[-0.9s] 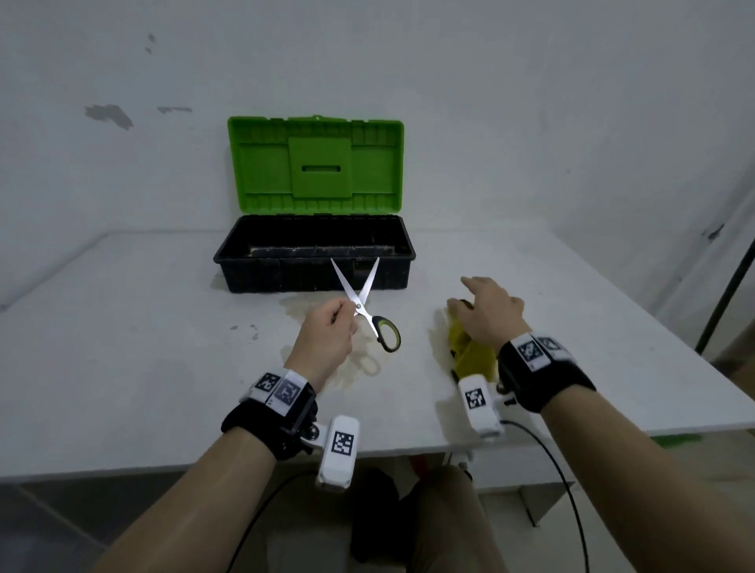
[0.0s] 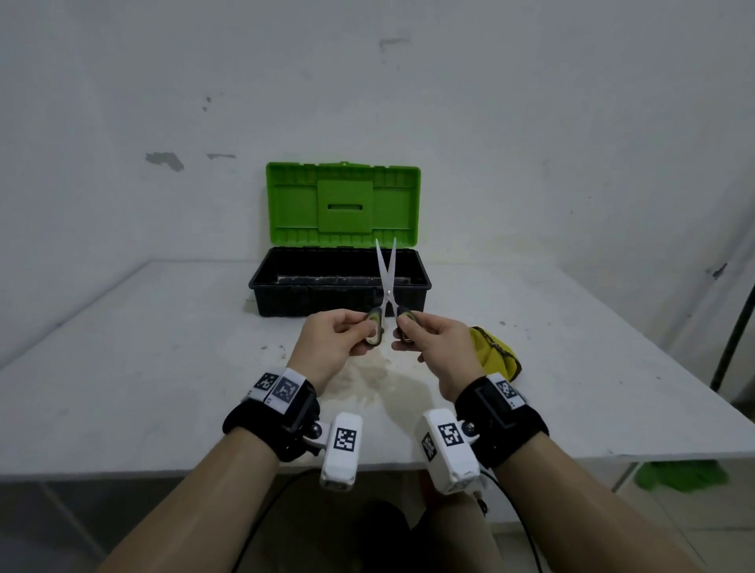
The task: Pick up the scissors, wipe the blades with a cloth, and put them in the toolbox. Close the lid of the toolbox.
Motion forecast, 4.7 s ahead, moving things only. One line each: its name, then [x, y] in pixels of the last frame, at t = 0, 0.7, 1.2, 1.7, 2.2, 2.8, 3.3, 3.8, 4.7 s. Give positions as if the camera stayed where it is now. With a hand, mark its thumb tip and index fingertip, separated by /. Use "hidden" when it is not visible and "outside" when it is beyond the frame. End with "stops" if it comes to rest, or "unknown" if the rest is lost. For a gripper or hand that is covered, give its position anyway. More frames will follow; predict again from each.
scissors with black and green handles: [388, 295] [368, 264] [312, 260] hidden hidden [286, 292] hidden hidden hidden
green toolbox lid: [343, 206] [343, 206] [343, 206] [343, 206] [343, 206] [342, 206] [339, 208] [342, 254] [340, 258]
left hand: [372, 322]/[374, 321] [359, 282]/[357, 283] [258, 266]/[258, 265] [261, 280]/[260, 273] [257, 271]/[257, 267] [272, 161]/[279, 182] [257, 178]/[259, 189] [263, 271]/[254, 257] [249, 291]/[244, 279]
right hand: [403, 319]/[399, 320] [363, 282]/[378, 297] [302, 263]/[324, 268] [273, 285]/[292, 282] [290, 265]/[306, 274] [410, 168]/[411, 192] [410, 183]/[416, 204] [406, 267]/[427, 256] [412, 289]/[424, 271]

